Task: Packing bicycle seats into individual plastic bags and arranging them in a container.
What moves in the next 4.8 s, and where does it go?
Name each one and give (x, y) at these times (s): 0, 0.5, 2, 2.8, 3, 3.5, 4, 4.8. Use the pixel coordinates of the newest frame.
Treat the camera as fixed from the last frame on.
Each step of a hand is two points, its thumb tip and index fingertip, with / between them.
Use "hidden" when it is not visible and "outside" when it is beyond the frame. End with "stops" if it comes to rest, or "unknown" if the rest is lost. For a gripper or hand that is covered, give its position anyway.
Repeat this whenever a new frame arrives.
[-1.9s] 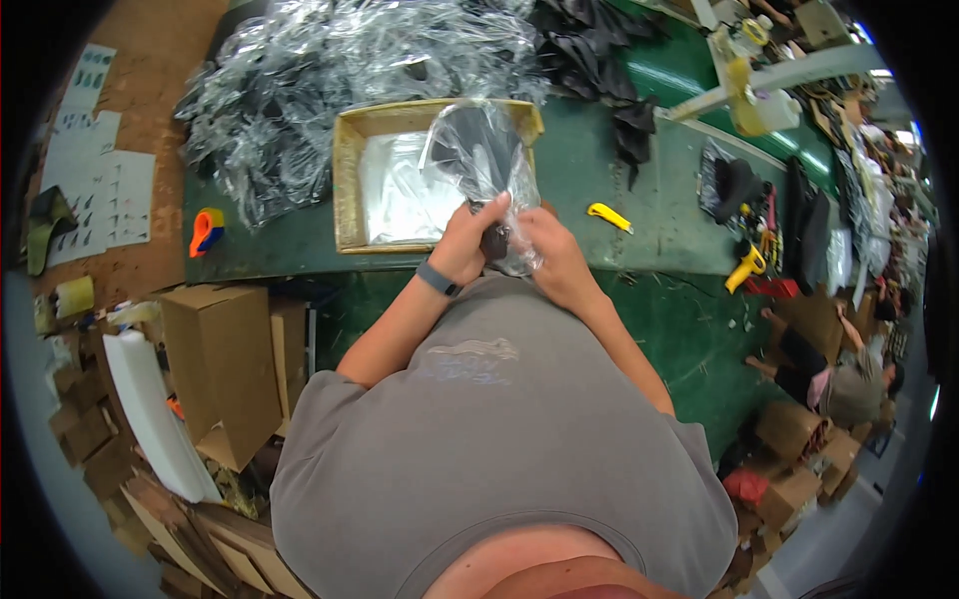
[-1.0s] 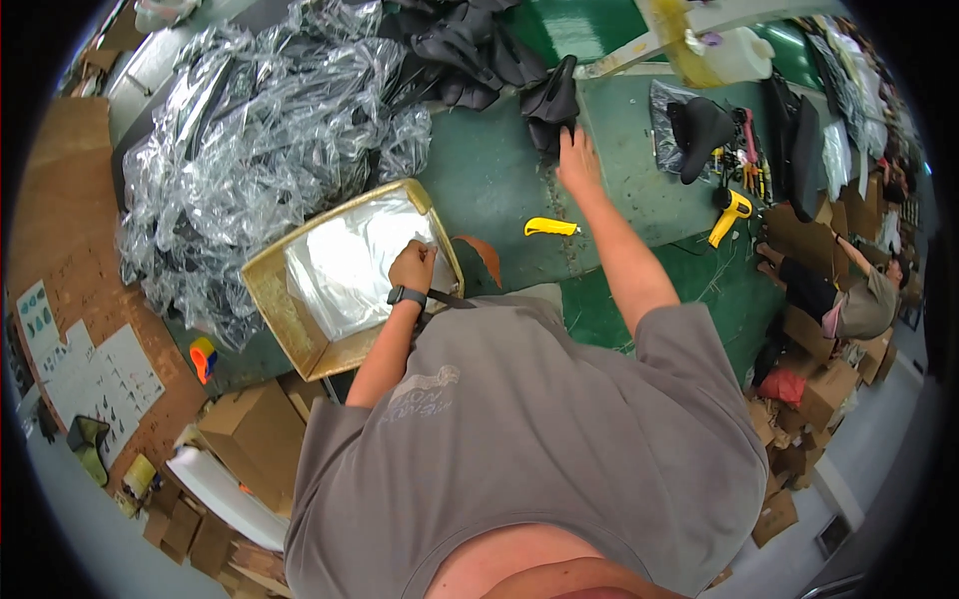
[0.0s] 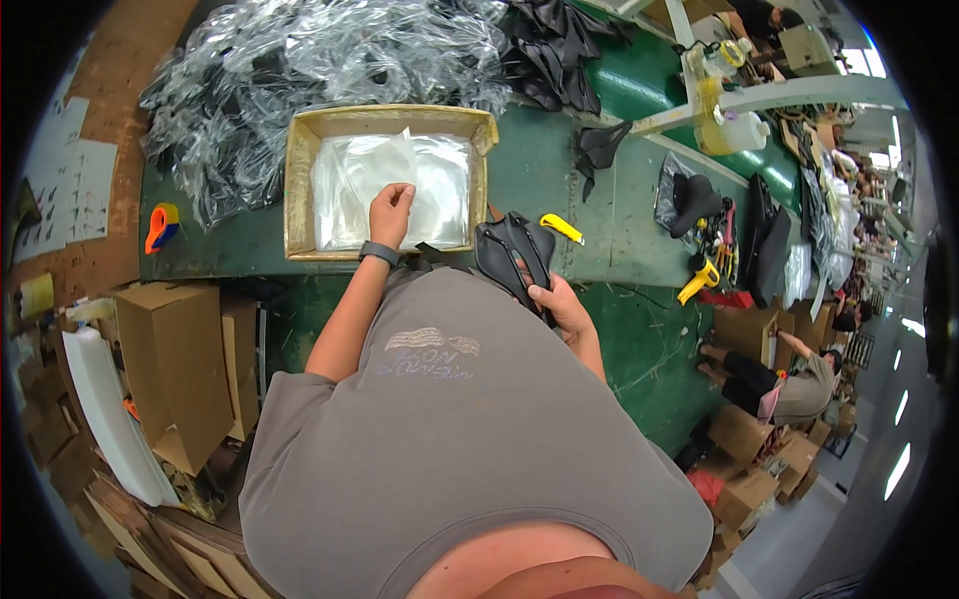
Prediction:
black bicycle seat: (514, 258) (452, 206) (394, 85) (615, 224) (598, 222) (547, 213) (578, 236) hidden
clear plastic bag: (390, 165) (407, 224) (481, 179) (578, 198) (554, 216) (519, 252) (544, 258) (582, 278)
left hand: (411, 189)/(413, 191) (408, 229)/(421, 228) (418, 159)/(411, 140) (538, 244)/(550, 233) (523, 186)/(507, 150) (529, 170)/(543, 176) (566, 185)/(580, 192) (485, 185)/(484, 181)
right hand: (535, 281)/(524, 261) (465, 216)/(447, 216) (545, 236)/(543, 235) (593, 231)/(592, 220) (582, 252)/(577, 239) (548, 266)/(553, 251) (545, 284)/(550, 246) (618, 298)/(599, 246)

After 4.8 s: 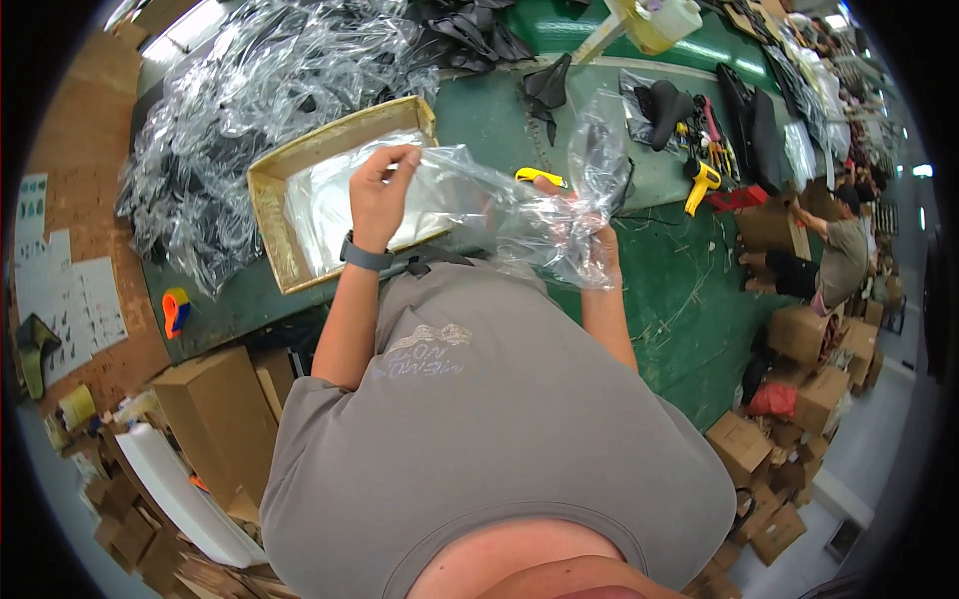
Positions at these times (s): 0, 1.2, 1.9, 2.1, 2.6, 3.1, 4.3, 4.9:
black bicycle seat: hidden hidden (566, 153) (525, 177) (438, 197) (496, 160) (430, 182) (382, 163)
clear plastic bag: (547, 210) (502, 182) (529, 199) (504, 216) (456, 233) (474, 190) (442, 179) (376, 168)
left hand: (416, 158)/(417, 154) (469, 238)/(442, 173) (412, 197)/(416, 204) (413, 192)/(419, 195) (424, 206)/(419, 200) (360, 208)/(370, 203) (426, 193)/(474, 205) (354, 177)/(361, 170)
right hand: (591, 217)/(558, 174) (544, 182)/(493, 149) (548, 215)/(544, 191) (530, 234)/(526, 203) (477, 239)/(460, 223) (503, 217)/(493, 203) (451, 238)/(448, 214) (536, 208)/(534, 183)

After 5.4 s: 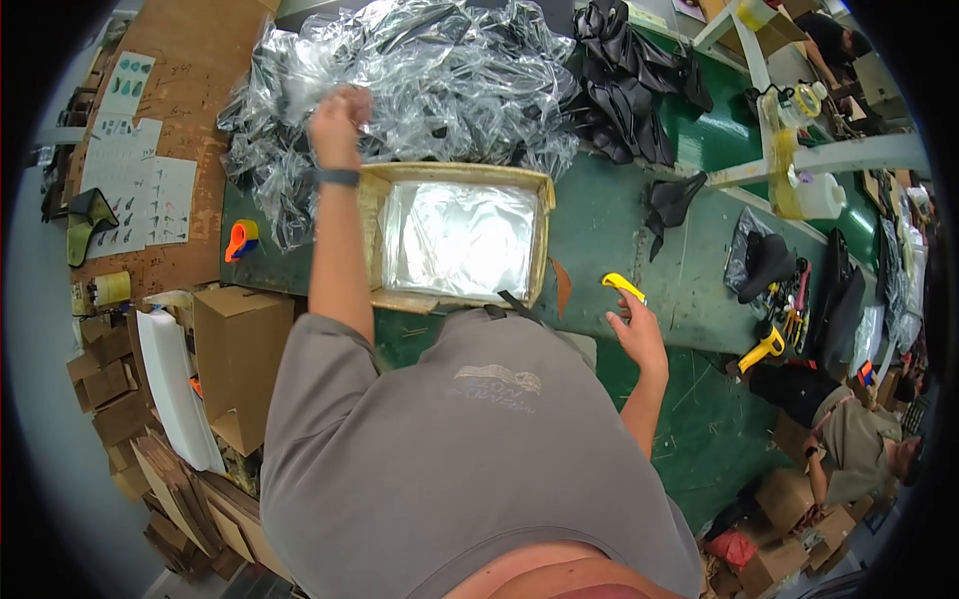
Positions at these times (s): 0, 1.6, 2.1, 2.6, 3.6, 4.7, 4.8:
black bicycle seat: (671, 199) (563, 312) (479, 281) (499, 326) (574, 262) hidden hidden
clear plastic bag: hidden (452, 228) (441, 292) (483, 308) (564, 248) hidden hidden
left hand: (340, 98)/(355, 96) (465, 251)/(467, 248) (427, 290)/(441, 290) (476, 317)/(481, 314) (537, 299)/(547, 301) (470, 176)/(473, 180) (512, 224)/(509, 226)
right hand: (612, 314)/(624, 287) (569, 342)/(568, 324) (501, 298)/(491, 289) (511, 361)/(525, 326) (591, 294)/(602, 270) (607, 126)/(635, 114) (611, 129)/(635, 119)

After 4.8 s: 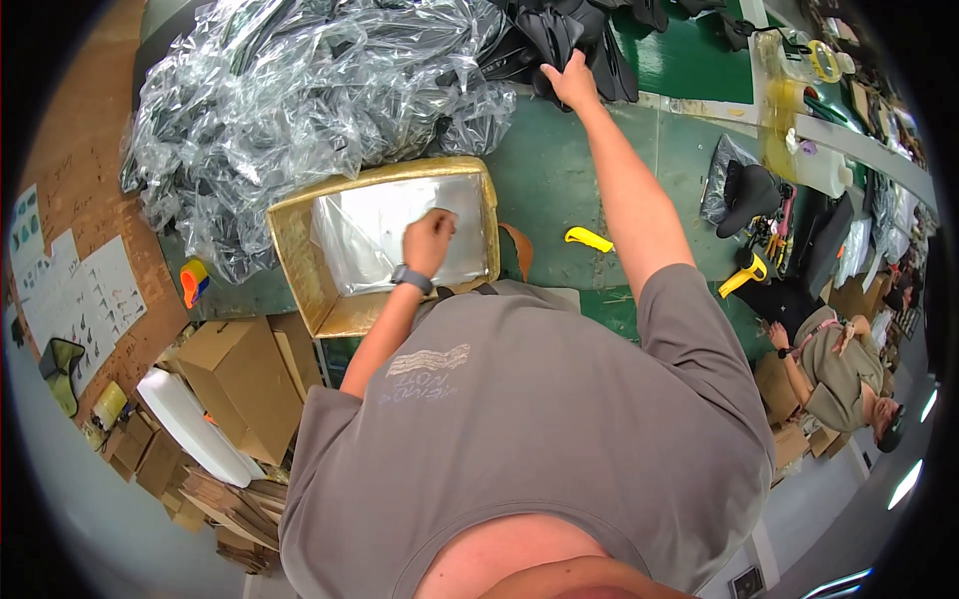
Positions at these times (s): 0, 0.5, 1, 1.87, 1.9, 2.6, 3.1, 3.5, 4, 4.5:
black bicycle seat: (554, 42) (569, 253) (545, 265) (449, 374) (450, 370) (493, 310) hidden hidden hidden hidden
clear plastic bag: hidden hidden (404, 246) (422, 380) (424, 382) (496, 316) hidden hidden hidden hidden
black bicycle seat: hidden hidden hidden hidden hidden hidden hidden (561, 78) (561, 108) (603, 330)
left hand: (448, 218)/(446, 219) (451, 229)/(449, 229) (404, 254)/(410, 250) (386, 354)/(380, 360) (393, 357)/(386, 363) (480, 339)/(495, 331) (288, 139)/(283, 126) (473, 227)/(462, 232) (452, 231)/(450, 231) (434, 241)/(435, 240)
right hand: (546, 66)/(575, 49) (562, 292)/(572, 278) (540, 299)/(542, 286) (486, 399)/(480, 380) (486, 396)/(481, 377) (515, 355)/(511, 335) (561, 308)/(559, 298) (575, 160)/(592, 132) (573, 130)/(574, 110) (643, 307)/(621, 297)

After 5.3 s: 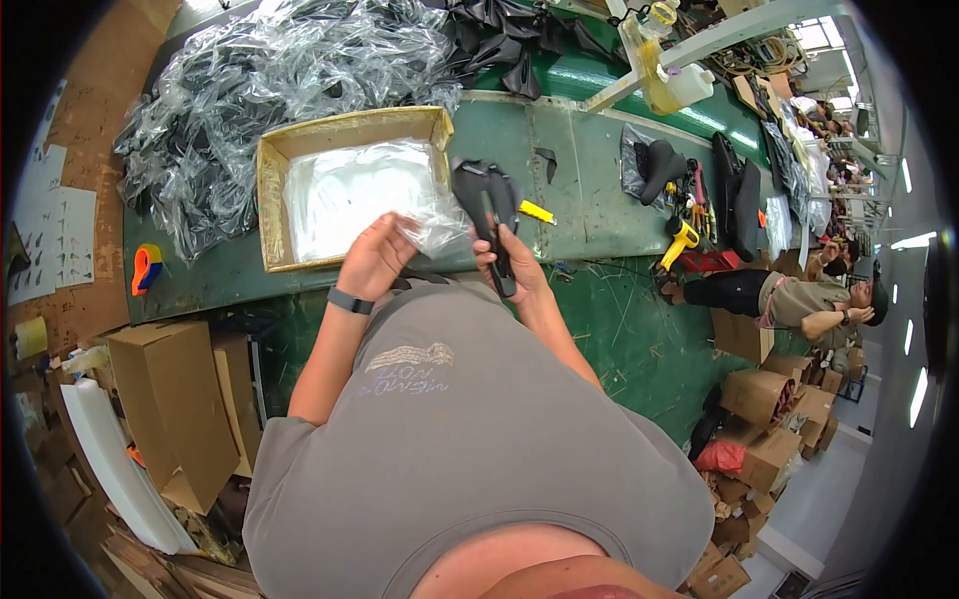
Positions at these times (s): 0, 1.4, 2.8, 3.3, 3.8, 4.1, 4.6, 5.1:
bunch of black bicycle seats: hidden outside outside (448, 10) (482, 63) (510, 95) (524, 112) (524, 112)
bunch of black bicycle seats: hidden hidden hidden hidden hidden hidden outside (456, 5)
left hand: (402, 222)/(414, 224) (263, 48)/(267, 49) (437, 85)/(417, 100) (431, 85)/(418, 94) (431, 93)/(418, 105) stops
right hand: (503, 226)/(480, 217) (465, 272)/(464, 234) (523, 108)/(521, 96) (447, 8)/outside (485, 60)/(471, 51) (519, 93)/(508, 85) (496, 13)/outside outside

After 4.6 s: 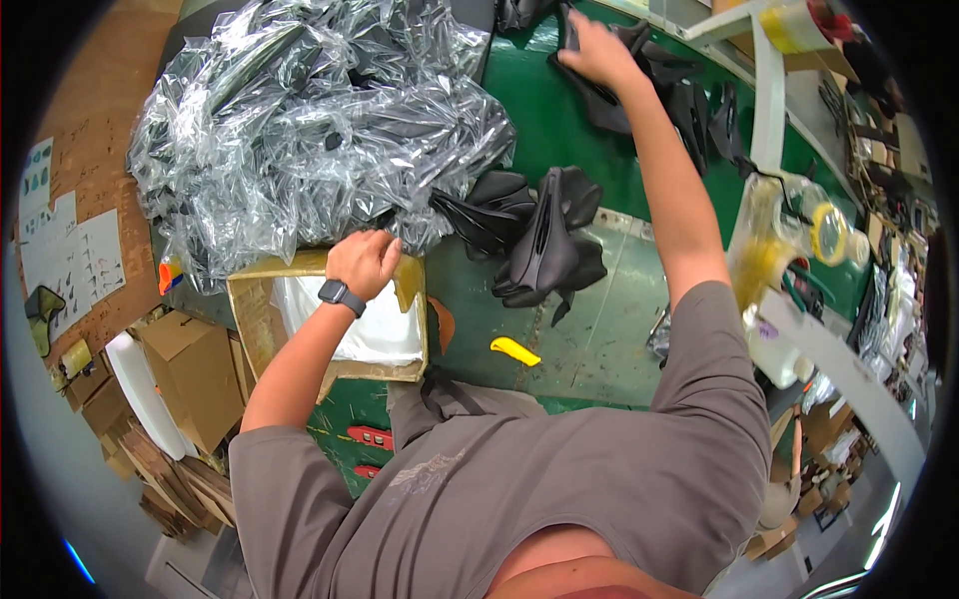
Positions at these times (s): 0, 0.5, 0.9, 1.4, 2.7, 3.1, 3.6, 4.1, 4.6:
bunch of black bicycle seats: (524, 12) (514, 15) (561, 29) (576, 152) (524, 208) stops
black bicycle seat: hidden hidden hidden hidden (560, 186) (562, 371) (521, 447) (424, 434) (308, 356)
left hand: (399, 241)/(388, 246) (392, 250)/(384, 249) (395, 245)/(385, 250) (394, 238)/(383, 244) (394, 236)/(381, 242) (394, 264)/(388, 254) (416, 301)/(406, 298) (380, 290)/(389, 288) (336, 348)/(343, 340)
right hand: (560, 61)/(567, 20) outside (535, 26)/(585, 35) (570, 191)/(600, 152) (569, 218)/(562, 178) (577, 392)/(581, 366) (560, 436)/(527, 418) (425, 459)/(434, 438) (333, 382)/(332, 370)

